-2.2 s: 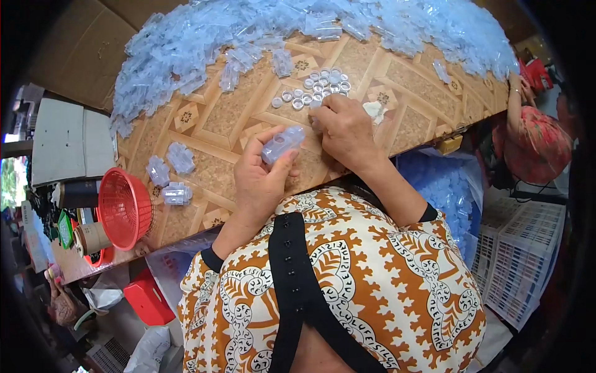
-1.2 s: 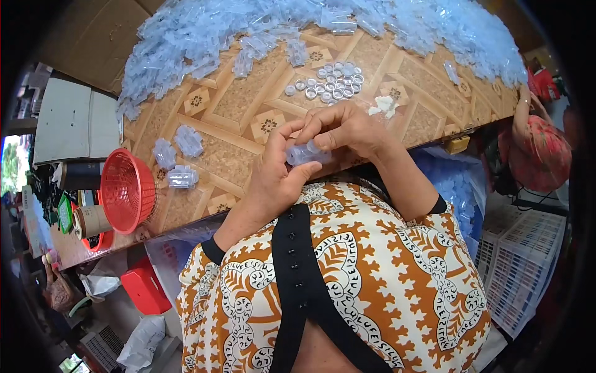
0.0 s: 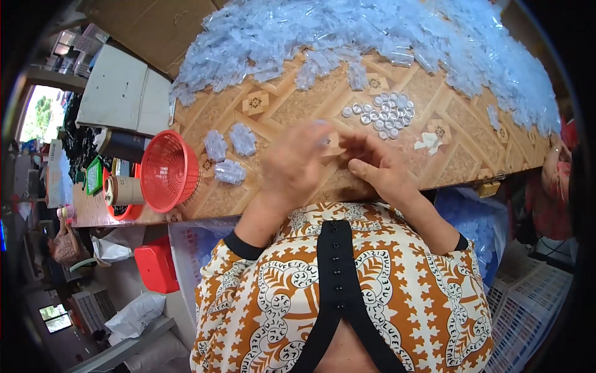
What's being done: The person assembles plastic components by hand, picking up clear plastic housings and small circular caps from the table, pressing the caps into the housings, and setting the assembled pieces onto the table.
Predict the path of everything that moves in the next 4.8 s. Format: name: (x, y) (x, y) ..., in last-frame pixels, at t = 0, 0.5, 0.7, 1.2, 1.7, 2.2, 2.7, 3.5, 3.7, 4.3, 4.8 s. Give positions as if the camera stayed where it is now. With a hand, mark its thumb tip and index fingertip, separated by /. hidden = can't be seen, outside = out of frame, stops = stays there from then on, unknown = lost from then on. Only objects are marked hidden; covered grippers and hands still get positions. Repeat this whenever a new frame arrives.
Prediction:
clear plastic housing: (323, 138) (231, 181) hidden hidden hidden hidden hidden hidden hidden hidden hidden
assembled clear plastic housing: (229, 172) (205, 185) hidden hidden hidden hidden hidden hidden hidden hidden hidden
clear plastic housing: (305, 76) (305, 76) (305, 76) (305, 76) (307, 82) (293, 99) (323, 83) (340, 86) (341, 83) (329, 70) (333, 76)
clear plastic housing half: hidden hidden hidden hidden hidden hidden hidden hidden (343, 52) (368, 72) hidden
left hand: (320, 145)/(327, 126) (251, 197)/(244, 188) (222, 233)/(217, 240) (287, 132)/(281, 121) (292, 99)/(298, 80) (293, 115)/(281, 90) (331, 102)/(313, 72) (347, 106)/(335, 73) (348, 104)/(334, 73) (339, 91)/(321, 64) (340, 95)/(323, 70)
right hand: (352, 161)/(345, 136) (347, 157)/(336, 145) (338, 156)/(328, 147) (364, 94)/(356, 76) (356, 104)/(347, 77) (357, 99)/(349, 73) (355, 97)/(348, 73) (342, 56)/(335, 47) (343, 52)/(338, 46) (376, 62)/(366, 60) (383, 62)/(384, 42)

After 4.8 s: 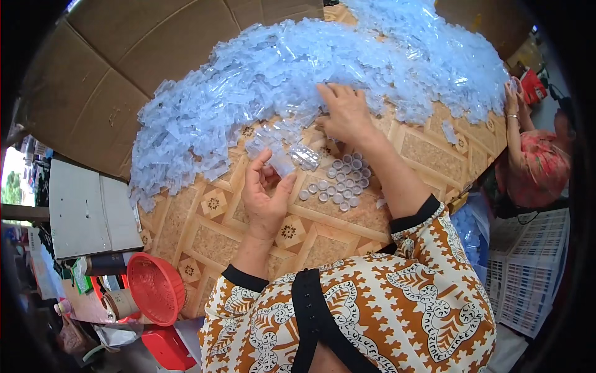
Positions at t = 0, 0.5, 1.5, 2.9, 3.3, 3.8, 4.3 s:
clear plastic housing: (281, 164) (282, 161) (282, 162) (267, 155) (266, 155) (270, 154) (285, 155)
clear plastic housing half: hidden hidden (302, 110) (282, 128) (290, 102) hidden hidden
clear plastic housing half: hidden hidden hidden hidden (285, 119) (287, 119) (292, 146)
left hand: (292, 176)/(269, 151) (292, 176)/(270, 151) (294, 177)/(272, 152) (279, 170)/(256, 146) (275, 168)/(254, 148) (276, 170)/(257, 149) (286, 176)/(267, 147)
right hand: (327, 112)/(325, 88) (311, 115)/(302, 96) (306, 128)/(296, 100) (289, 139)/(279, 117) (303, 115)/(298, 98) (298, 125)/(291, 109) (295, 140)/(280, 131)

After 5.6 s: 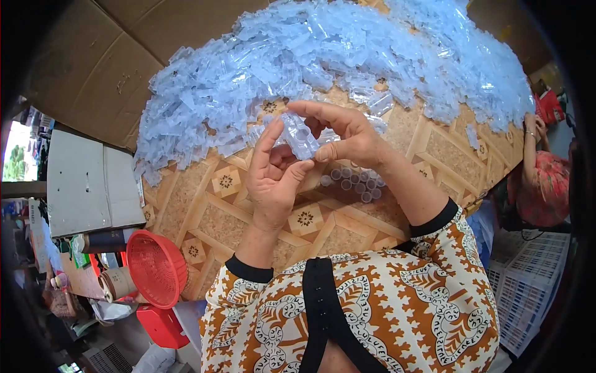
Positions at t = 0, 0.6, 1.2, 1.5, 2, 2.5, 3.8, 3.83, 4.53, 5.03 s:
right hand: (317, 163)/(292, 109) (312, 167)/(291, 116) (312, 165)/(293, 115) (316, 167)/(295, 115) (312, 165)/(294, 119) (311, 171)/(289, 120) (307, 167)/(290, 115) stops

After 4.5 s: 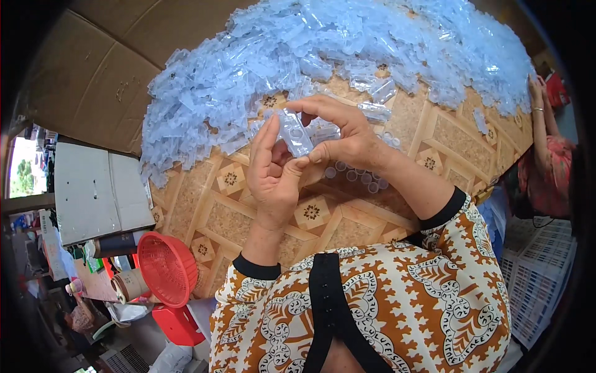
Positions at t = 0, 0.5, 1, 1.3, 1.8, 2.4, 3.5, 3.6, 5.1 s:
clear plastic housing: (295, 133) (295, 133) (296, 133) (296, 134) (298, 135) (298, 137) (301, 133) (301, 131) (340, 176)
left hand: (299, 153)/(272, 118) (300, 154)/(275, 117) (300, 154)/(274, 118) (300, 154)/(276, 116) (303, 158)/(282, 119) (301, 159)/(283, 123) (301, 156)/(289, 130) (300, 154)/(290, 128) (345, 186)/(338, 161)
right hand: (306, 166)/(290, 107) (309, 165)/(291, 105) (309, 164)/(290, 106) (310, 164)/(291, 106) (311, 165)/(290, 108) (311, 169)/(291, 111) (306, 161)/(294, 118) (305, 157)/(297, 116) (385, 147)/(378, 142)

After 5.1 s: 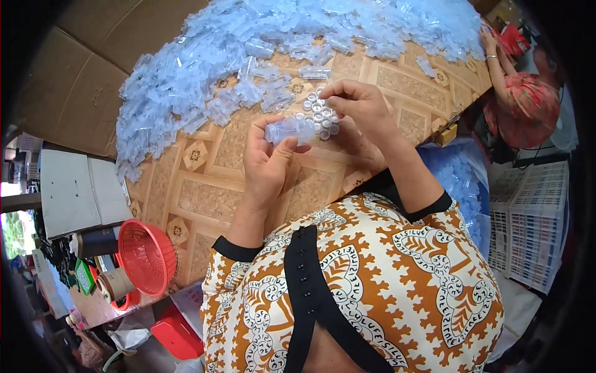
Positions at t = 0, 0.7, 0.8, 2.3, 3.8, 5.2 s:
clear plastic housing: (289, 131) (296, 136) (293, 138) (308, 158) (304, 180) (251, 184)
small round cap: (321, 101) (300, 125) (292, 127) hidden hidden hidden
left hand: (294, 138)/(285, 118) (296, 139)/(289, 120) (293, 139)/(283, 121) (311, 167)/(309, 146) (279, 157)/(287, 154) (243, 169)/(239, 168)
right hand: (331, 102)/(324, 99) (300, 119)/(293, 119) (296, 124)/(290, 121) (307, 158)/(297, 148) (284, 116)/(275, 114) (358, 241)/(335, 256)

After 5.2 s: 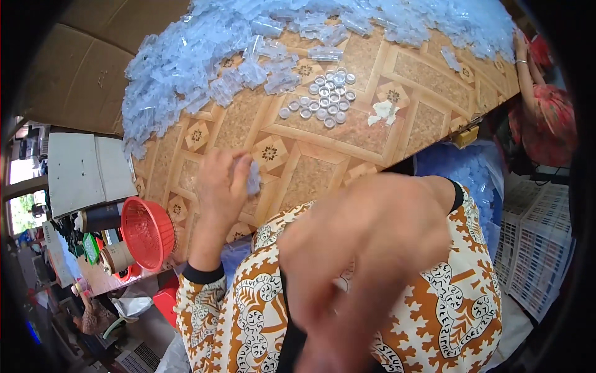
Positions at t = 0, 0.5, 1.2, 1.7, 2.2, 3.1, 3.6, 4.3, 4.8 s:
clear plastic housing: (252, 177) (258, 171) (250, 189) stops
clear plastic housing half: (282, 83) (282, 83) (283, 93) (277, 98) (277, 102) (258, 85) (251, 81) (247, 79) (236, 73)
clear plastic housing half: (325, 54) (325, 54) (317, 64) (313, 69) (315, 71) (323, 66) hidden hidden hidden
clear plastic housing half: hidden hidden hidden hidden hidden hidden (287, 58) (286, 57) (266, 74)
left hand: (248, 159)/(245, 157) (263, 158)/(257, 150) (275, 119)/(280, 95) (269, 129)/(283, 95) (276, 128)/(273, 90) (274, 112)/(257, 77) (268, 107)/(248, 78) (270, 104)/(248, 78) (263, 100)/(238, 73)
right hand: (335, 283)/(308, 291) (308, 93)/(293, 86) (316, 68)/(304, 58) (319, 67)/(309, 55) (330, 73)/(312, 60) (321, 73)/(319, 54) (289, 66)/(291, 49) (287, 66)/(288, 46) (271, 84)/(266, 64)

